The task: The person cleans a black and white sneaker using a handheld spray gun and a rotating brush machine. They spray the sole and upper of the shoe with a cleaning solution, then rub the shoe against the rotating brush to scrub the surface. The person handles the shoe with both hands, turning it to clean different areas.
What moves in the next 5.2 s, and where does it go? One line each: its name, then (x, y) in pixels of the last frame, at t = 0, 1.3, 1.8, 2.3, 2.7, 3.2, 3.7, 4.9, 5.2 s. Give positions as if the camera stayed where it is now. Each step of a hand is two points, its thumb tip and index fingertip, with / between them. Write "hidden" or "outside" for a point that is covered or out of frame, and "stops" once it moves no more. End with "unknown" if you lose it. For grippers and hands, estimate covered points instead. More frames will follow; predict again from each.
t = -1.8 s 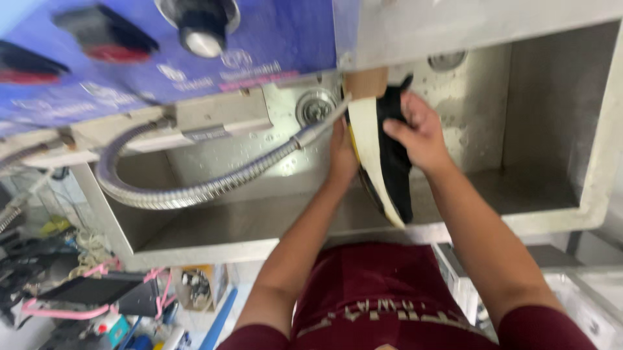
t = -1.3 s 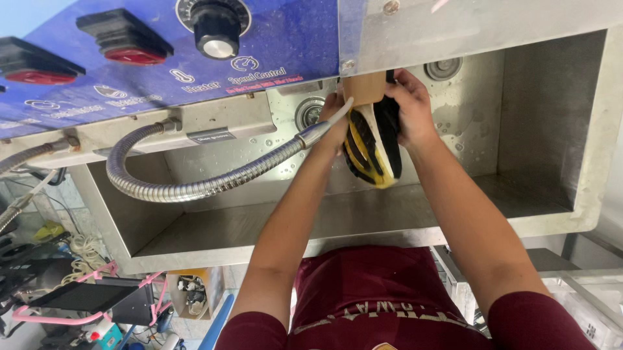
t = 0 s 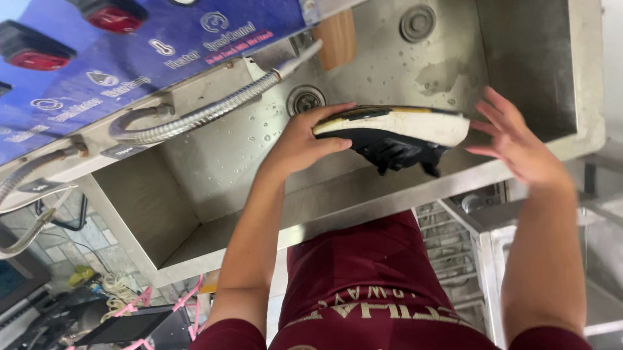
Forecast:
black sneaker with white and yellow sole: (394, 134) (344, 133) (327, 110) (332, 107) (328, 99) (330, 97) (326, 104) (380, 58) (384, 50)
left hand: (347, 147)/(354, 107) (320, 68)/(338, 70) (308, 53)/(324, 55) (314, 59)/(326, 55) (329, 64)/(327, 53) (329, 56)/(337, 51) (313, 65)/(336, 60) (324, 98)/(328, 95) (328, 94)/(331, 93)
right hand: (502, 142)/(477, 105) (356, 160)/(367, 110) (336, 105)/(337, 74) (338, 95)/(341, 72) (329, 84)/(328, 66) (336, 85)/(341, 67) (334, 108)/(347, 88) (419, 15)/outside (426, 16)/outside

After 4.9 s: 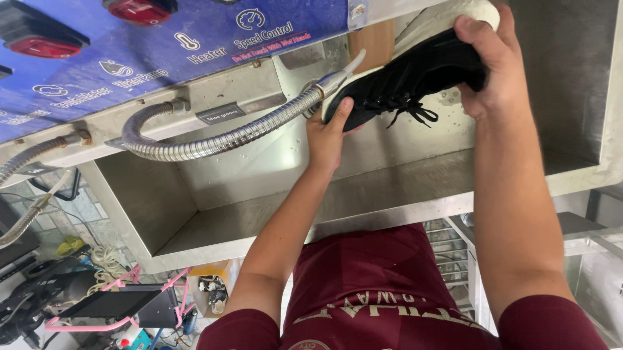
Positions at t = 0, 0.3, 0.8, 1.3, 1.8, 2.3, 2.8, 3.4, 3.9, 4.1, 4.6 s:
black sneaker with white and yellow sole: (414, 66) (420, 59) (406, 72) (414, 132) (473, 143) (485, 106) (443, 57) (428, 58) (443, 74) (479, 122) (407, 208)
left hand: (347, 101)/(350, 98) (352, 97)/(354, 95) (345, 105)/(345, 97) (359, 169)/(343, 126) (423, 157)/(412, 113) (422, 143)/(424, 101) (378, 94)/(383, 89) (364, 91)/(373, 84) (371, 113)/(374, 96) (399, 169)/(405, 120) (333, 220)/(330, 191)
right hand: (468, 28)/(470, 5) (476, 30)/(481, 1) (464, 27)/outside (470, 135)/(480, 75) (525, 158)/(535, 93) (617, 117)/(524, 49) (437, 72)/(442, 46) (419, 64)/(427, 49) (435, 79)/(428, 61) (499, 106)/(459, 70) (401, 186)/(370, 160)

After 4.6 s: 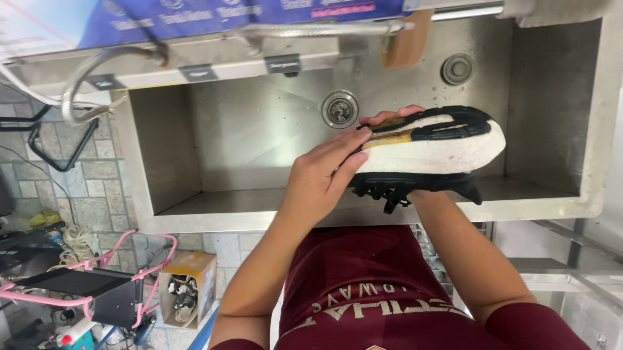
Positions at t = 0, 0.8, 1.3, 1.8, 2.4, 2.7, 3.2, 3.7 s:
black sneaker with white and yellow sole: (428, 154) (298, 182) (391, 136) (404, 103) (383, 150) (307, 188) (236, 222) (227, 206)
left hand: (365, 154)/(366, 131) (249, 229)/(252, 180) (387, 207)/(362, 130) (433, 145)/(383, 87) (342, 214)/(324, 157) (253, 216)/(258, 176) (176, 225)/(184, 201) (162, 227)/(148, 176)
right hand: (425, 137)/(401, 116) (319, 165)/(309, 134) (409, 92)/(379, 108) (395, 78)/(376, 100) (406, 106)/(388, 92) (335, 233)/(353, 136) (271, 252)/(280, 200) (289, 234)/(307, 190)

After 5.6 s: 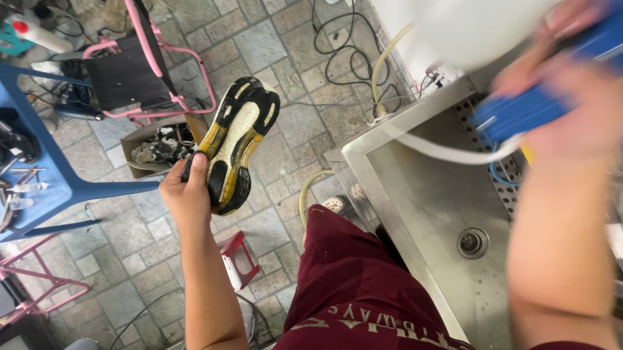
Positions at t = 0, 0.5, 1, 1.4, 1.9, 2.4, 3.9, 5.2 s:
black sneaker with white and yellow sole: (234, 144) (343, 147) (372, 147) (369, 144) (369, 145) (371, 145) (374, 147) (398, 156)
blue spray gun with white bottle: hidden (434, 244) (465, 261) (461, 254) (457, 253) (456, 250) (444, 247) (463, 236)
left hand: (201, 154)/(202, 157) (322, 151)/(313, 149) (361, 151)/(350, 146) (358, 148)/(348, 144) (358, 150)/(348, 145) (359, 152)/(349, 147) (361, 158)/(351, 151) (390, 184)/(391, 164)

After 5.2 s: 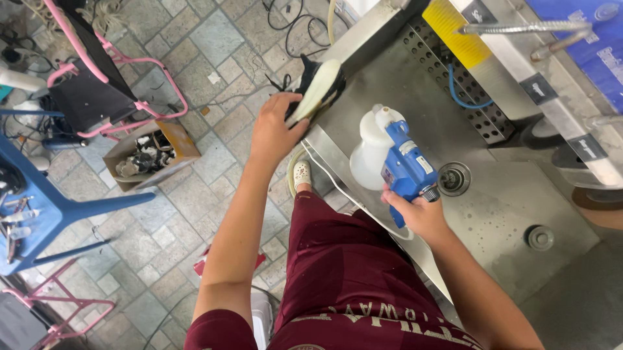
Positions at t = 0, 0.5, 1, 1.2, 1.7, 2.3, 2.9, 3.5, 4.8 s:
black sneaker with white and yellow sole: (313, 92) (301, 100) (301, 100) (301, 100) (311, 105) (312, 105) (304, 108) stops
blue spray gun with white bottle: (398, 160) (376, 140) (409, 166) (412, 172) (408, 176) (399, 181) (386, 177) (377, 181) (363, 186)
left hand: (305, 121)/(298, 98) (308, 291)/(356, 304) outside/(426, 336) (346, 148)/(357, 140) (317, 100)/(319, 71) (317, 100)/(317, 72) (304, 98)/(303, 70) (302, 97)/(301, 71) (300, 94)/(299, 71)
right hand: (389, 195)/(392, 178) (364, 171)/(367, 159) (407, 204)/(407, 192) (411, 206)/(411, 197) (404, 209)/(407, 198) (399, 214)/(402, 212) (387, 213)/(390, 205) (380, 217)/(380, 198) (373, 219)/(371, 195)

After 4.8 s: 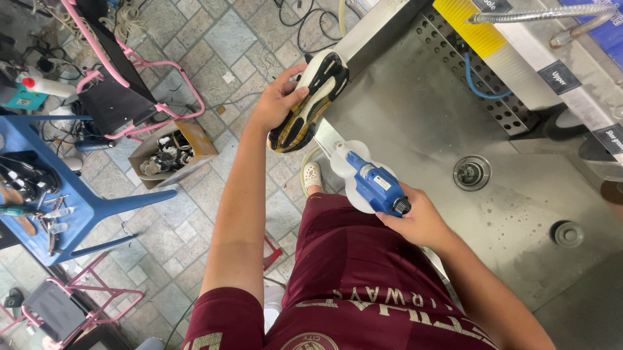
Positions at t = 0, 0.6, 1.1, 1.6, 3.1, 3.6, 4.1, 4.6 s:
black sneaker with white and yellow sole: (310, 101) (309, 101) (309, 101) (309, 101) (309, 100) (312, 101) (306, 61) (299, 98)
blue spray gun with white bottle: (370, 182) (374, 180) (370, 183) (377, 176) (388, 161) (389, 166) (426, 180) (414, 168)
left hand: (306, 91)/(305, 67) (307, 92)/(305, 69) (306, 91)/(305, 69) (306, 90)/(305, 68) (306, 91)/(304, 68) (314, 91)/(308, 59) (289, 57)/(275, 33) (287, 112)/(231, 107)
right hand: (380, 215)/(378, 191) (383, 214)/(381, 190) (381, 218)/(377, 198) (382, 209)/(381, 185) (390, 194)/(392, 180) (391, 200)/(392, 190) (418, 211)/(419, 191) (408, 201)/(409, 193)

